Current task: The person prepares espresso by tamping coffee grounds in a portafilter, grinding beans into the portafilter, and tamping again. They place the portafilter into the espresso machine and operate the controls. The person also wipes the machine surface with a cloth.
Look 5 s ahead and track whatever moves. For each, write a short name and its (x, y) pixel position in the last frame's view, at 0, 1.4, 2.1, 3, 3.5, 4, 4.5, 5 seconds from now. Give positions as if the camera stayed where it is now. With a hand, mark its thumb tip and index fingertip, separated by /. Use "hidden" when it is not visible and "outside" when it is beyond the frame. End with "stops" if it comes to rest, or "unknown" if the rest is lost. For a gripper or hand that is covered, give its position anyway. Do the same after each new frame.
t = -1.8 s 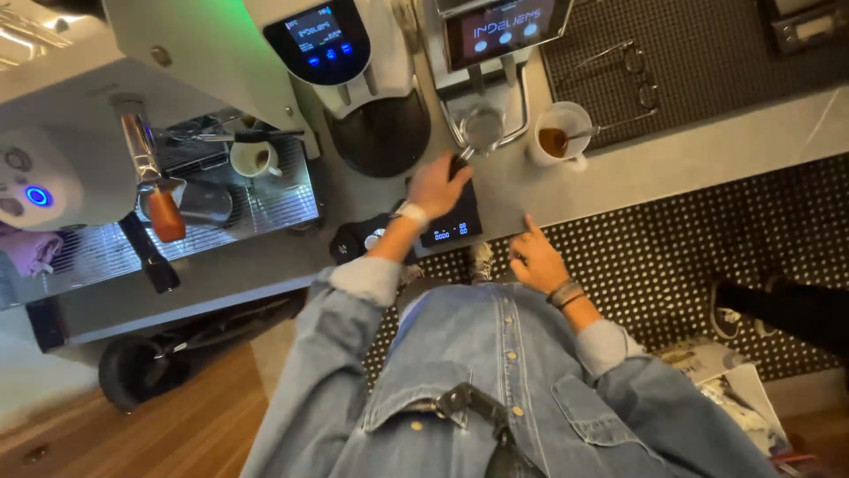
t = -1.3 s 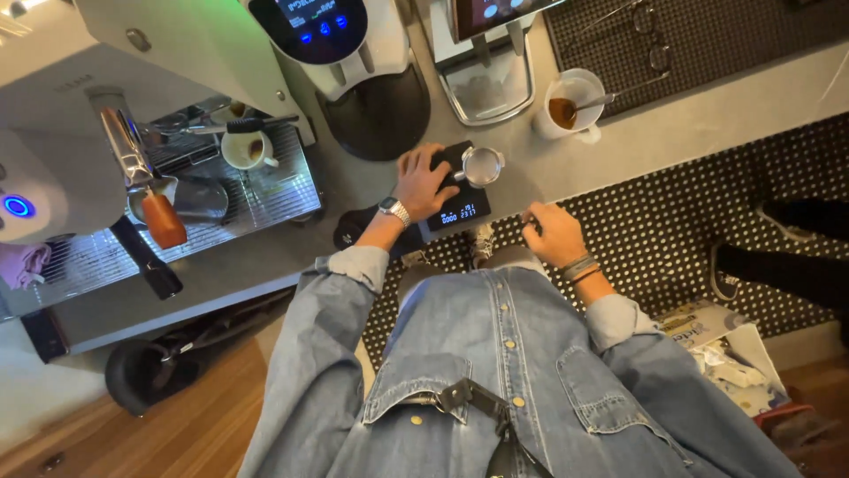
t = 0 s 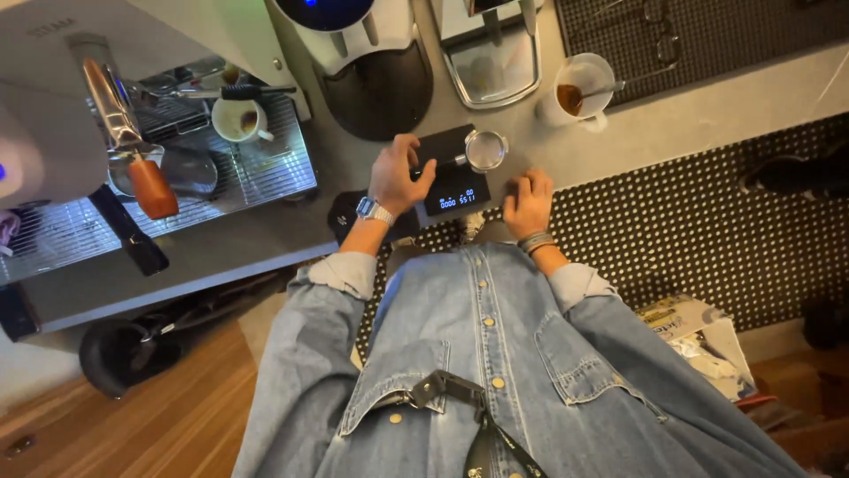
steel portafilter with black handle: (470, 155) (355, 52) (356, 69) stops
left hand: (436, 166)/(420, 144) (370, 75)/(355, 76) (474, 291)/(446, 285) (341, 449)/(342, 378) outside/(370, 435) (423, 278)/(446, 282) (434, 271)/(467, 293) (461, 297)/(501, 342)
right hand: (510, 196)/(515, 183) (517, 191)/(521, 185) (461, 204)/(438, 217) (329, 309)/(314, 347) (362, 311)/(330, 358) (478, 237)/(451, 264) (515, 183)/(479, 192) (505, 175)/(482, 176)

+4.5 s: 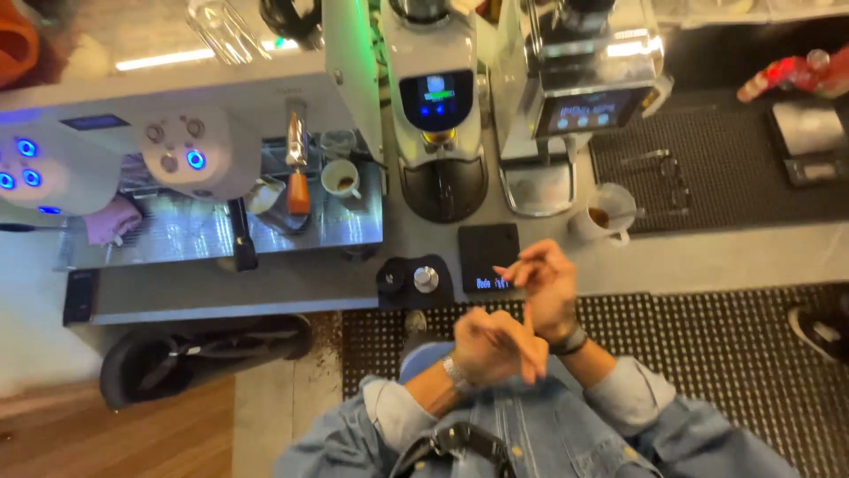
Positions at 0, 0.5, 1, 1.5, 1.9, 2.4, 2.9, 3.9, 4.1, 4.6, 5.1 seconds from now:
left hand: (477, 313)/(505, 332) (503, 328)/(535, 370) (520, 345)/(572, 339) (411, 232)/(414, 229) (412, 257)/(419, 256) (404, 255)/(411, 256) (405, 258)/(413, 259) (439, 162)/(434, 168) stops
right hand: (557, 250)/(526, 254) (551, 239)/(532, 239) (535, 219)/(516, 211) (452, 26)/(457, 4) outside outside outside (548, 284)/(551, 281) (542, 291)/(546, 290) (552, 308)/(539, 317) (535, 344)/(524, 327)

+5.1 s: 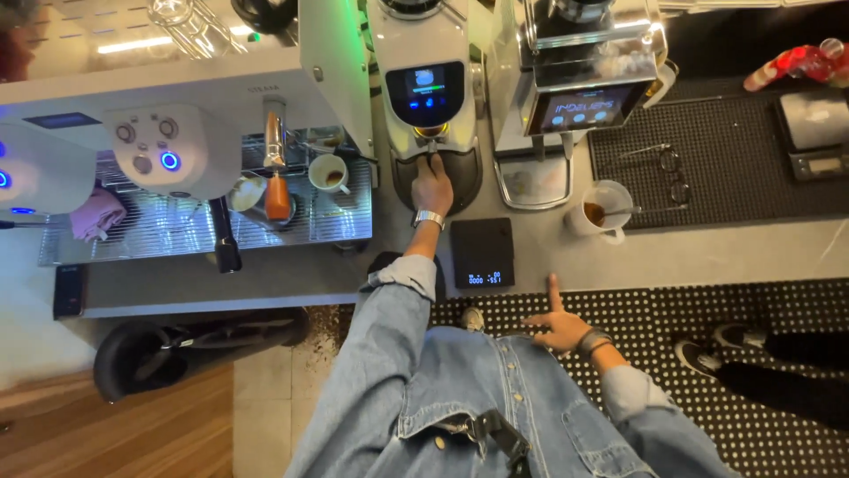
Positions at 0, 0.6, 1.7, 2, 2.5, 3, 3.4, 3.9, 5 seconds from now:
steel portafilter with black handle: (430, 147) (433, 147) (437, 147) (434, 152) (498, 226) (507, 243) (507, 243) (503, 239) (440, 149)
left hand: (437, 153)/(427, 158) (436, 154)/(429, 158) (440, 154)/(436, 160) (441, 161)/(430, 170) (492, 240)/(481, 226) (490, 251)/(482, 216) (466, 239)/(462, 215) (496, 251)/(479, 236) (448, 154)/(445, 164)
right hand: (533, 338)/(521, 319) (539, 344)/(553, 278) (535, 326)/(557, 279) (558, 303)/(556, 301) (558, 237)/(546, 226) (549, 266)/(548, 252) (541, 301)/(542, 267) (546, 277)/(546, 260) (454, 91)/(474, 69)

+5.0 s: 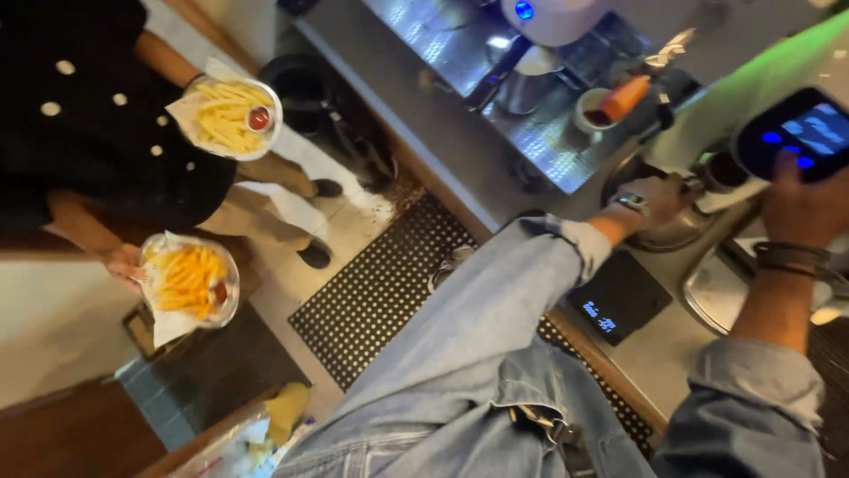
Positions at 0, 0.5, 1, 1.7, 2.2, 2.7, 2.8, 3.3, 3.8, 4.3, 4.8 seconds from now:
steel portafilter with black handle: (703, 179) (696, 171) (687, 171) (682, 223) (653, 297) (663, 298) (663, 298) (668, 272) (695, 171) (698, 167) (701, 163)
left hand: (706, 191)/(677, 193) (686, 188)/(666, 186) (678, 185)/(651, 179) (656, 234)/(644, 215) (628, 298)/(638, 271) (648, 258)/(663, 235) (647, 265)/(664, 250) (642, 277)/(634, 253) (680, 184)/(657, 175) (686, 179)/(661, 173) (687, 177)/(661, 173)
right hand: (790, 148)/(838, 148) (783, 162)/outside (635, 338)/(635, 331) (679, 357)/(661, 342) (692, 341)/(682, 322) (600, 358)/(647, 345) (601, 359)/(645, 344) (698, 358)/(672, 370) (785, 144)/outside (779, 142)/outside (819, 153)/outside

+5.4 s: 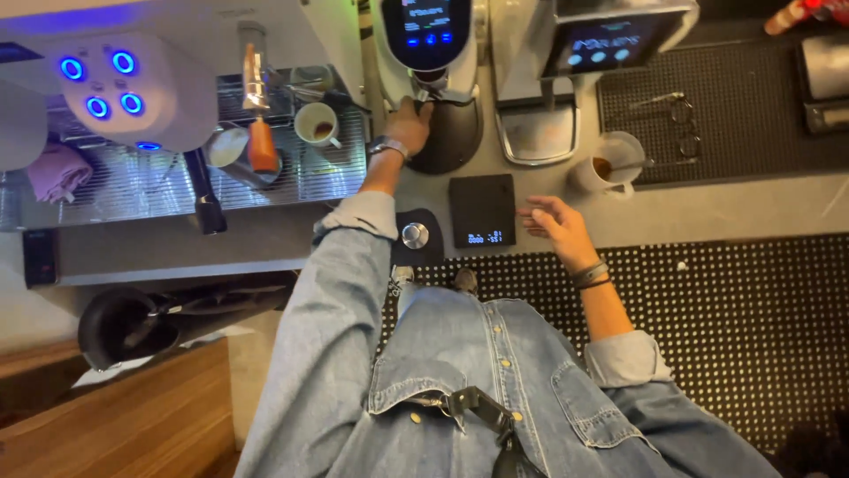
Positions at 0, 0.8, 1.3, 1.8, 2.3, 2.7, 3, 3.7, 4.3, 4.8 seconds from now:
steel portafilter with black handle: (424, 90) (502, 193) (505, 192) (506, 193) (463, 237) (389, 314) (372, 333) (394, 280) stops
shiny metal tamper: (415, 235) (415, 235) (415, 235) (415, 235) (415, 235) (415, 235) (415, 235) (405, 236) (396, 258) (404, 260)
left hand: (430, 102)/(413, 107) (494, 208)/(478, 192) (467, 188)/(444, 173) (493, 209)/(479, 193) (455, 256)/(438, 244) (391, 328)/(382, 312) (374, 351)/(368, 336) (401, 290)/(387, 288) (394, 305)/(397, 293) (397, 299)/(399, 295)
right hand: (533, 211)/(529, 199) (553, 188)/(538, 181) (535, 253)/(540, 225) (523, 257)/(529, 264) (536, 211)/(520, 209) (400, 224)/(344, 272) (350, 258)/(312, 302) (394, 235)/(395, 220) (403, 261)/(412, 252) (416, 266)/(421, 256)

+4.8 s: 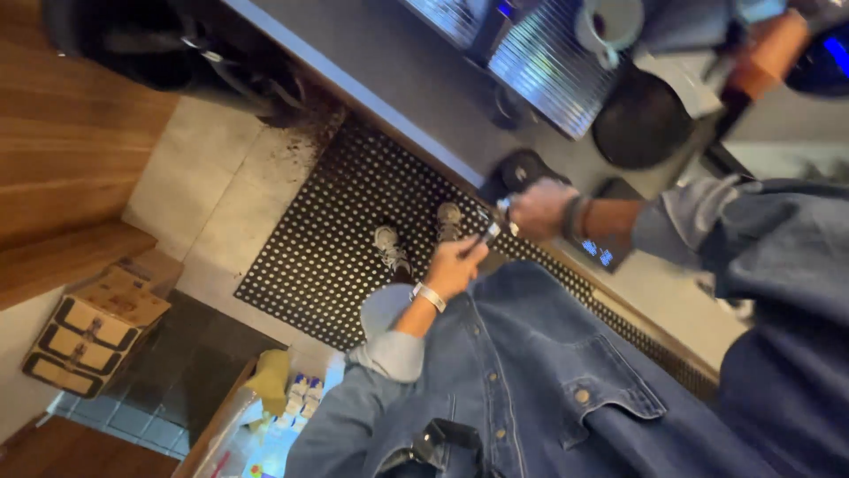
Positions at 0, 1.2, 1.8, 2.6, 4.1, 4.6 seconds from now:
steel portafilter with black handle: (495, 228) (496, 222) (490, 220) (338, 6) outside outside
shiny metal tamper: (511, 211) (509, 204) (526, 213) (548, 205) stops
left hand: (484, 246)/(477, 238) (491, 242)/(487, 239) (479, 241)/(468, 238) (273, 40)/outside outside outside
right hand: (522, 228)/(531, 221) (519, 217)/(500, 204) (525, 224)/(536, 209) (288, 42)/(295, 44) outside (525, 41)/(476, 26)

